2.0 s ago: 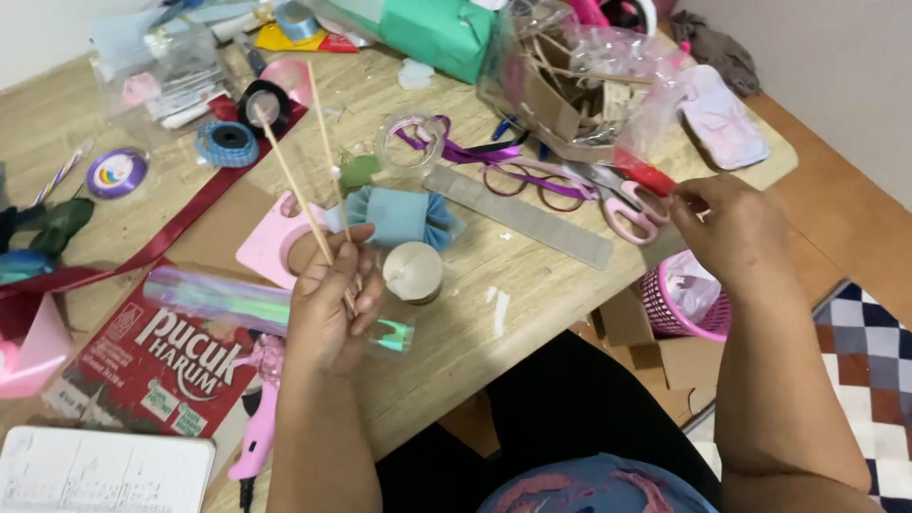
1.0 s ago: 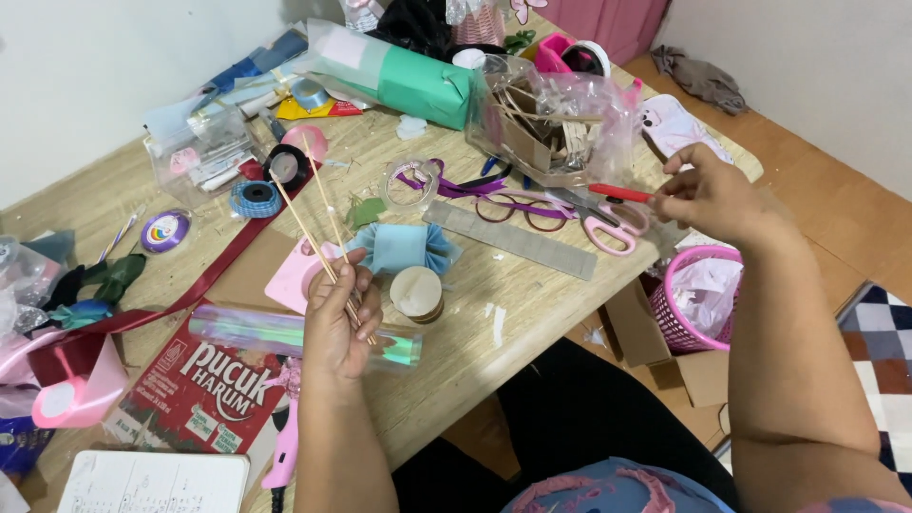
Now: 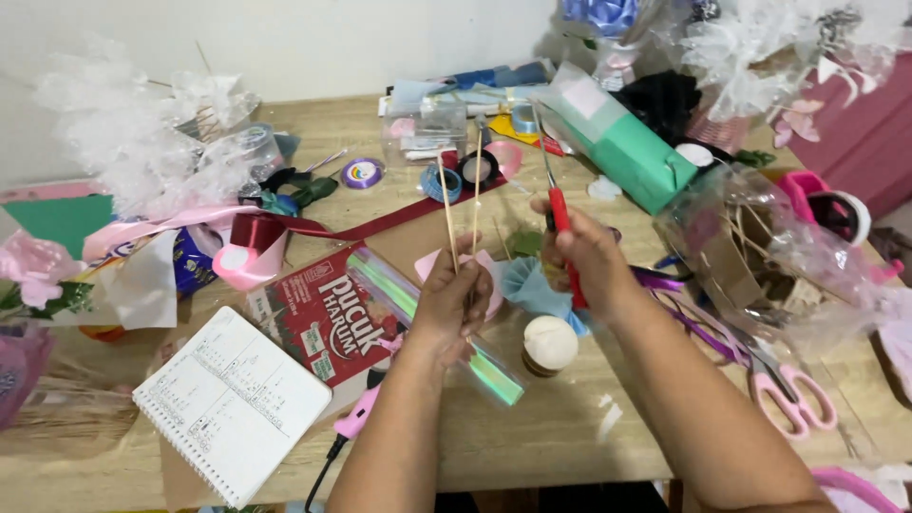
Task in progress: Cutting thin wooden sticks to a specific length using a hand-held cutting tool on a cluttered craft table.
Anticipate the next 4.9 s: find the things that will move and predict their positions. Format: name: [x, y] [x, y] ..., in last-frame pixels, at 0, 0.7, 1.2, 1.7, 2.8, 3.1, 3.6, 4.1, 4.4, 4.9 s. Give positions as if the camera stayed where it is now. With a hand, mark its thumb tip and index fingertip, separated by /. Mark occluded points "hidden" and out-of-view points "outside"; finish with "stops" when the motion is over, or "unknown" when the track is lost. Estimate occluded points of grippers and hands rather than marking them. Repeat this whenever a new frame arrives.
red utility knife: [559, 211] [561, 269] [571, 263] [571, 258] [579, 267] [583, 264] [576, 257] [686, 197] [586, 264] [581, 263]
bunch of thin wooden sticks: [463, 247] [510, 269] [521, 269] [520, 269] [520, 274] [523, 276] [515, 275] [523, 285] [510, 276] [521, 280]
left hand: [471, 261]/[474, 236] [512, 284]/[509, 321] [525, 295]/[543, 272] [526, 295]/[539, 269] [525, 306]/[542, 289] [528, 306]/[543, 291] [522, 304]/[534, 284] [532, 319]/[542, 303] [523, 301]/[532, 282] [533, 309]/[536, 292]
right hand: [562, 237]/[539, 205] [550, 280]/[556, 258] [571, 248]/[578, 256] [577, 233]/[580, 248] [555, 259]/[583, 267] [583, 257]/[586, 252] [581, 256]/[577, 245] [670, 194]/[687, 211] [573, 268]/[584, 256] [583, 264]/[582, 255]

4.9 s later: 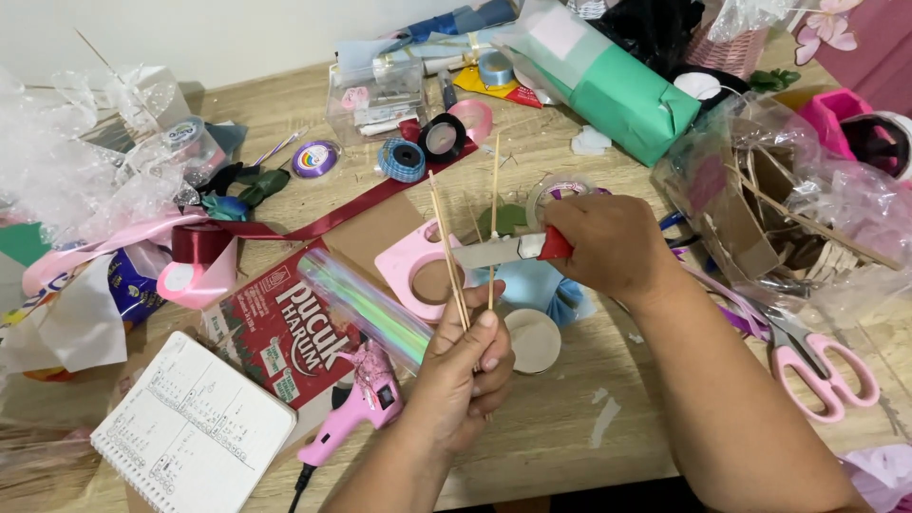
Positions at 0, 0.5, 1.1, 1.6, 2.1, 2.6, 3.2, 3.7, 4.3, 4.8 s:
red utility knife: [556, 244] [569, 235] [548, 250] [556, 260] [550, 253] [552, 249] [576, 227] [548, 258] [560, 248] [597, 187]
bunch of thin wooden sticks: [475, 282] [468, 290] [479, 288] [482, 289] [477, 282] [478, 285] [476, 289] [477, 282] [479, 280] [455, 278]
left hand: [492, 316]/[495, 293] [479, 312]/[494, 293] [483, 323]/[503, 310] [485, 327]/[509, 312] [493, 322]/[512, 317] [490, 321]/[510, 317] [487, 326]/[507, 324] [492, 327]/[512, 322] [495, 324]/[513, 318] [474, 314]/[491, 303]
right hand: [561, 242]/[556, 234] [548, 231]/[563, 224] [547, 225]/[545, 231] [545, 245]/[557, 249] [544, 240]/[557, 241] [562, 237]/[557, 234] [550, 229]/[573, 221] [547, 257]/[559, 250] [550, 242]/[562, 239] [575, 190]/[610, 190]

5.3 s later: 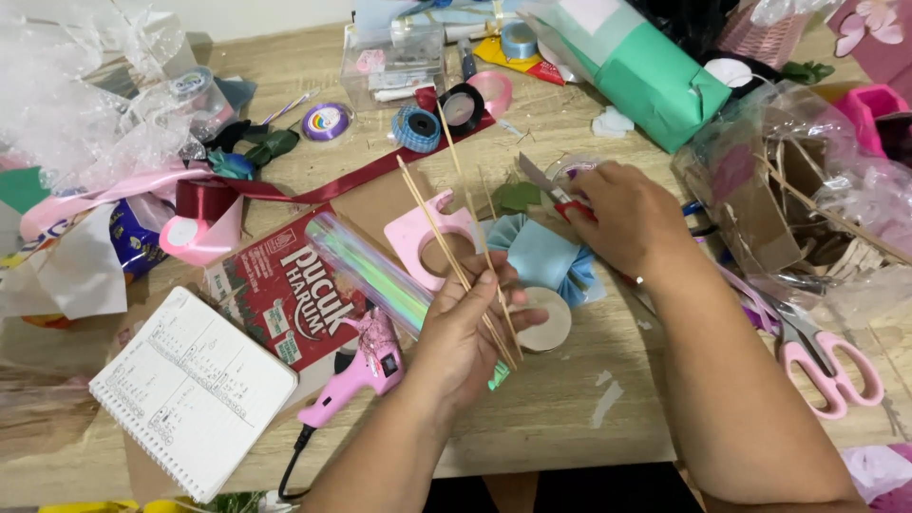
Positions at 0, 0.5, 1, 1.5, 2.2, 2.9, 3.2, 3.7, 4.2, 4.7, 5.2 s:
red utility knife: [576, 209] [569, 208] [569, 208] [579, 221] [563, 199] [538, 245] [547, 241] [579, 217] [551, 249] [553, 240] [656, 159]
bunch of thin wooden sticks: [467, 256] [429, 257] [446, 278] [436, 277] [438, 282] [451, 285] [458, 287] [462, 287] [467, 287] [466, 288] [467, 297]
left hand: [492, 275]/[503, 256] [474, 263]/[479, 257] [427, 251]/[485, 246] [463, 258]/[464, 253] [465, 259]/[462, 253] [481, 266]/[481, 258] [487, 272]/[487, 263] [492, 277]/[491, 264] [496, 279]/[497, 267] [493, 278]/[493, 266] [495, 286]/[497, 273]
right hand: [571, 215]/[577, 193] [499, 291]/[504, 275] [535, 230]/[526, 238] [574, 219]/[591, 194] [576, 205]/[562, 170] [525, 257]/[536, 233] [539, 251]/[548, 232] [559, 229]/[573, 213] [535, 260]/[547, 239] [537, 252]/[549, 235] [623, 160]/[643, 170]

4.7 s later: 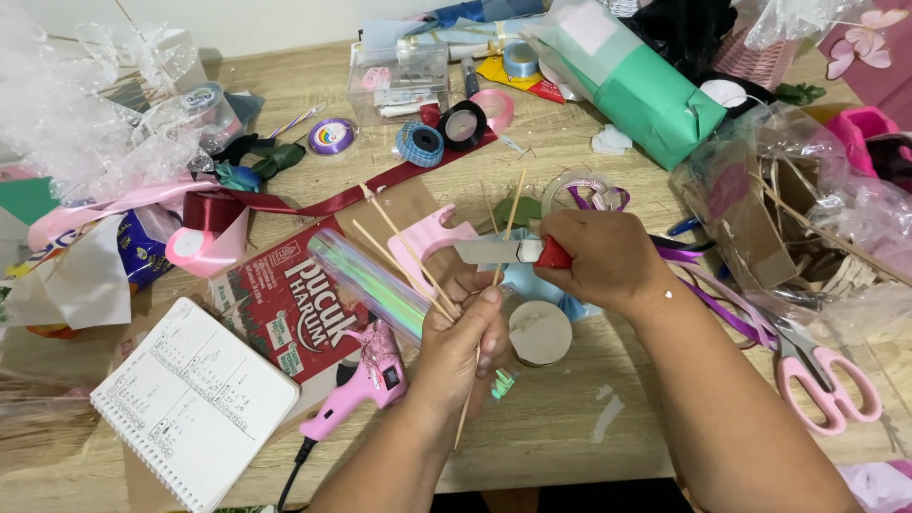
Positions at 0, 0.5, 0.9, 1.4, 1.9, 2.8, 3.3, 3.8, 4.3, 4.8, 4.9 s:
red utility knife: [553, 254] [653, 175] [554, 266] [553, 258] [559, 249] [558, 268] [561, 259] [613, 208] [567, 260] [603, 227] [570, 263]
right hand: [537, 265]/[548, 248] [620, 176]/[641, 185] [530, 279]/[549, 249] [533, 270]/[545, 246] [545, 260]/[556, 242] [541, 284]/[558, 258] [545, 272]/[560, 254] [591, 227]/[607, 211] [558, 272]/[569, 249] [585, 241]/[602, 231] [559, 277]/[579, 262]

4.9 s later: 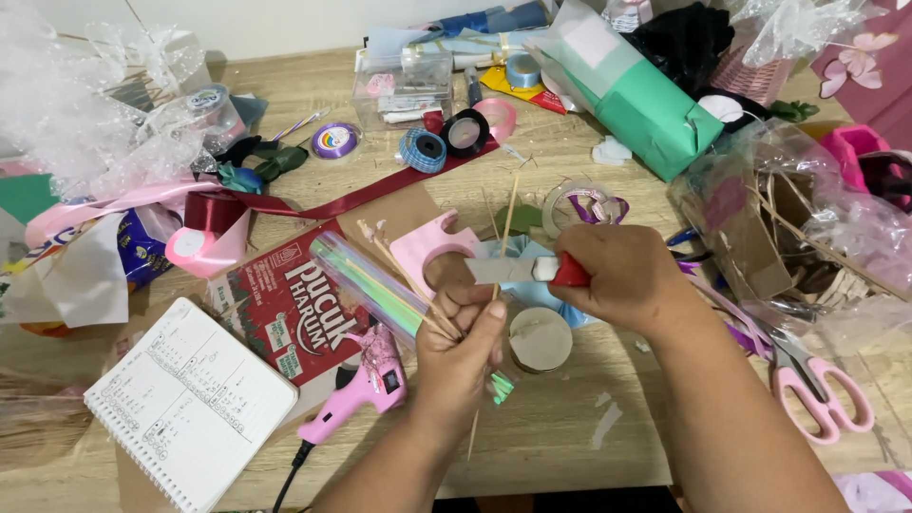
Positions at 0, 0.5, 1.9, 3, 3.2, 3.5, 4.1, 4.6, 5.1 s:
red utility knife: [569, 271] [570, 259] [591, 219] stops
bunch of thin wooden sticks: [467, 311] [469, 305] [492, 303] [483, 305] [494, 305] [500, 305] [518, 305] [536, 312] [538, 308]
left hand: [498, 306]/[492, 296] [499, 304]/[495, 294] [517, 306]/[514, 295] [511, 301]/[508, 290] [517, 307]/[509, 293] [525, 310]/[519, 297] [533, 319]/[531, 310] [544, 325]/[543, 324] [544, 330]/[541, 327]
right hand: [557, 285]/[577, 270] [562, 276]/[582, 262] [536, 253]/[535, 264] [557, 250]/[556, 252] [528, 270]/[534, 264] [538, 261]/[540, 262] [577, 231]/[590, 259] [603, 262]/[594, 223] [614, 233]/[607, 228]

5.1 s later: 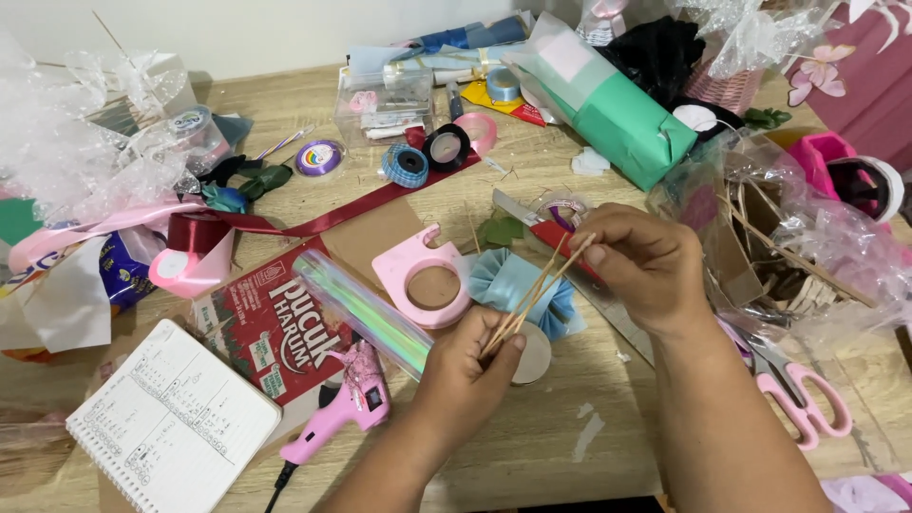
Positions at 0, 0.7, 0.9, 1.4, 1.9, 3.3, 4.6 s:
red utility knife: [556, 238] [556, 238] [556, 238] [552, 237] [550, 242] [589, 227] [600, 233]
bunch of thin wooden sticks: [513, 322] [504, 320] [486, 314] [466, 307] [462, 306] [487, 321] [493, 326]
left hand: [520, 344]/[517, 341] [513, 334]/[528, 304] [500, 324]/[510, 294] [475, 307]/[494, 278] [471, 302]/[490, 282] [497, 328]/[513, 287] [503, 341]/[519, 298]
right hand: [583, 247]/[576, 242] [633, 207]/[626, 215] [667, 171]/[651, 202] [550, 256]/[554, 222] [562, 254]/[555, 215] [585, 223]/[603, 227] [591, 236]/[606, 236]

